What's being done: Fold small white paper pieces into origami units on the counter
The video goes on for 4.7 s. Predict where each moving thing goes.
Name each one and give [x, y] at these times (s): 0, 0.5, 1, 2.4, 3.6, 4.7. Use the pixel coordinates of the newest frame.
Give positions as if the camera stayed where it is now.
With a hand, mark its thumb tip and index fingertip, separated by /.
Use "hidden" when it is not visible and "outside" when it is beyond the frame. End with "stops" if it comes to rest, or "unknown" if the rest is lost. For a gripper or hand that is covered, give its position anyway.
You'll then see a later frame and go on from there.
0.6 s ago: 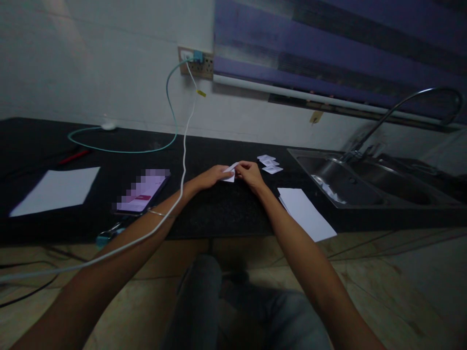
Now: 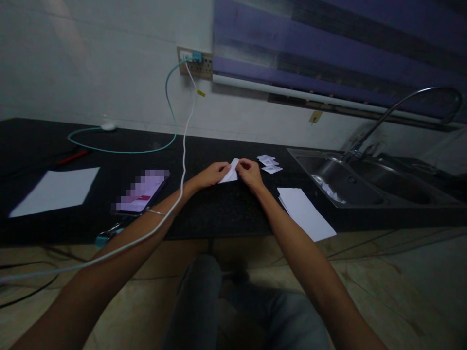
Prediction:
folded white origami paper: [231, 172] [229, 171] [230, 171] [229, 171] [237, 173] [231, 159]
left hand: [232, 168]/[231, 175] [229, 167]/[225, 175] [231, 167]/[228, 175] [229, 167]/[228, 169] [237, 179]/[226, 182] [229, 161]/[226, 167]

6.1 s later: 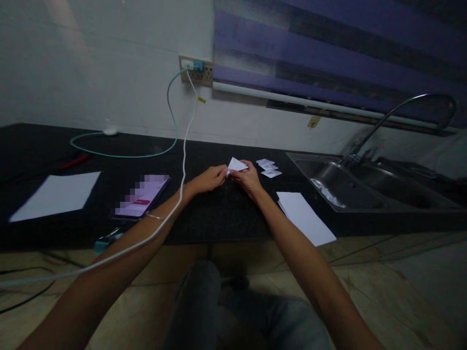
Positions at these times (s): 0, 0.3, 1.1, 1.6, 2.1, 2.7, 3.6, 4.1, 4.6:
left hand: [229, 171]/[225, 180] [229, 169]/[227, 180] [228, 166]/[224, 176] [228, 166]/[224, 177] [227, 169]/[224, 177] [226, 159]/[229, 168] [233, 177]/[229, 184] [234, 173]/[225, 185] [232, 169]/[228, 178]
right hand: [230, 171]/[239, 162] [230, 169]/[240, 160] [232, 167]/[238, 159] [232, 168]/[237, 162] [234, 166]/[243, 158] [233, 166]/[236, 165] [230, 167]/[234, 165] [234, 164]/[238, 158] [231, 166]/[232, 168]

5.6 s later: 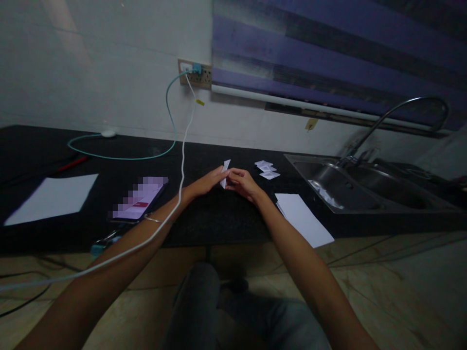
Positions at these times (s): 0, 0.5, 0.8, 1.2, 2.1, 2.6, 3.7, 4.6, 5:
folded white origami paper: [225, 173] [226, 174] [225, 175] [228, 174] [232, 175] [225, 173] [225, 181] [233, 174] [225, 162]
left hand: [229, 172]/[230, 176] [225, 173]/[227, 164] [227, 173]/[229, 172] [224, 174]/[229, 170] [231, 165]/[233, 175] [230, 176]/[229, 181] [230, 183]/[227, 188] [234, 183]/[227, 192] [227, 168]/[223, 178]
right hand: [226, 173]/[226, 175] [231, 173]/[229, 174] [226, 174]/[227, 177] [232, 172]/[232, 172] [232, 176]/[230, 172] [227, 180]/[225, 165] [228, 182]/[229, 174] [234, 166]/[233, 169] [228, 173]/[228, 159]

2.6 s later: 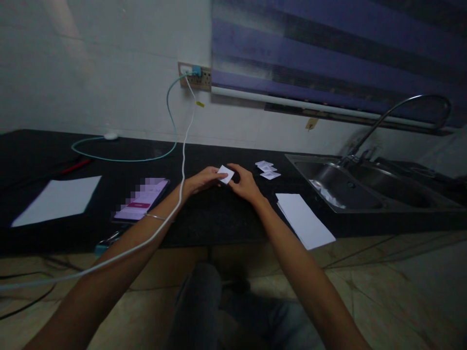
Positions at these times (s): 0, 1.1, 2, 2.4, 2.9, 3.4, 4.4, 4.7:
folded white origami paper: [225, 174] [225, 181] [233, 175] [225, 162] [229, 164] [228, 167] [229, 168] [227, 173]
left hand: [231, 176]/[230, 181] [230, 184]/[228, 189] [234, 184]/[227, 193] [227, 169]/[224, 179] [226, 171]/[226, 161] [225, 168]/[225, 164] [225, 167]/[225, 163] [230, 171]/[230, 174]
right hand: [228, 180]/[225, 166] [228, 182]/[229, 175] [234, 167]/[234, 170] [228, 173]/[228, 160] [232, 171]/[230, 165] [234, 167]/[231, 166] [235, 166]/[235, 164] [233, 168]/[233, 168]

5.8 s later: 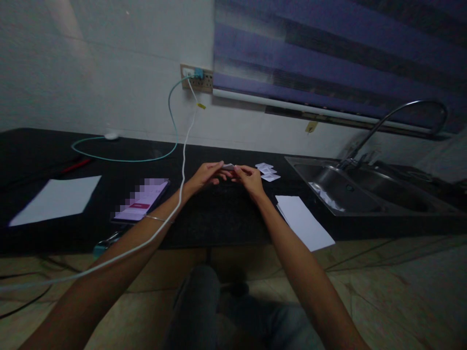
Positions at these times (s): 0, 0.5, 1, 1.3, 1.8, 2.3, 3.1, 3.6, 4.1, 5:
folded white origami paper: [228, 167] [230, 170] [228, 172] [229, 172] [228, 176] [229, 178] [229, 174] [231, 174] [231, 176] [226, 177]
left hand: [226, 164]/[230, 171] [227, 171]/[229, 171] [226, 170]/[229, 167] [223, 169]/[227, 169] [232, 173]/[229, 184] [232, 172]/[226, 189] [228, 168]/[225, 188] [231, 178]/[233, 185] [230, 178]/[235, 179] [232, 177]/[229, 188]
right hand: [234, 168]/[231, 169] [234, 171]/[234, 167] [235, 171]/[233, 167] [236, 172]/[232, 169] [233, 173]/[231, 168] [231, 172]/[231, 179] [229, 177]/[233, 173] [228, 174]/[234, 175] [231, 176]/[235, 177] [235, 174]/[233, 170]

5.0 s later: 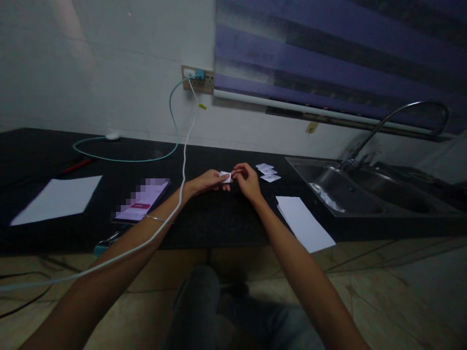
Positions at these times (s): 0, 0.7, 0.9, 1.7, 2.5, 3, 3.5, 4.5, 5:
left hand: [233, 177]/[229, 188] [234, 182]/[229, 194] [234, 181]/[230, 193] [236, 185]/[232, 196] [232, 177]/[225, 198] [232, 178]/[230, 184] [230, 172]/[232, 176] [229, 175]/[229, 177] [226, 180]/[230, 173]
right hand: [236, 174]/[234, 171] [229, 175]/[228, 176] [230, 173]/[230, 174] [229, 174]/[228, 178] [229, 176]/[229, 178] [233, 176]/[232, 172] [234, 172]/[232, 174] [232, 172]/[230, 176] [224, 182]/[229, 175]

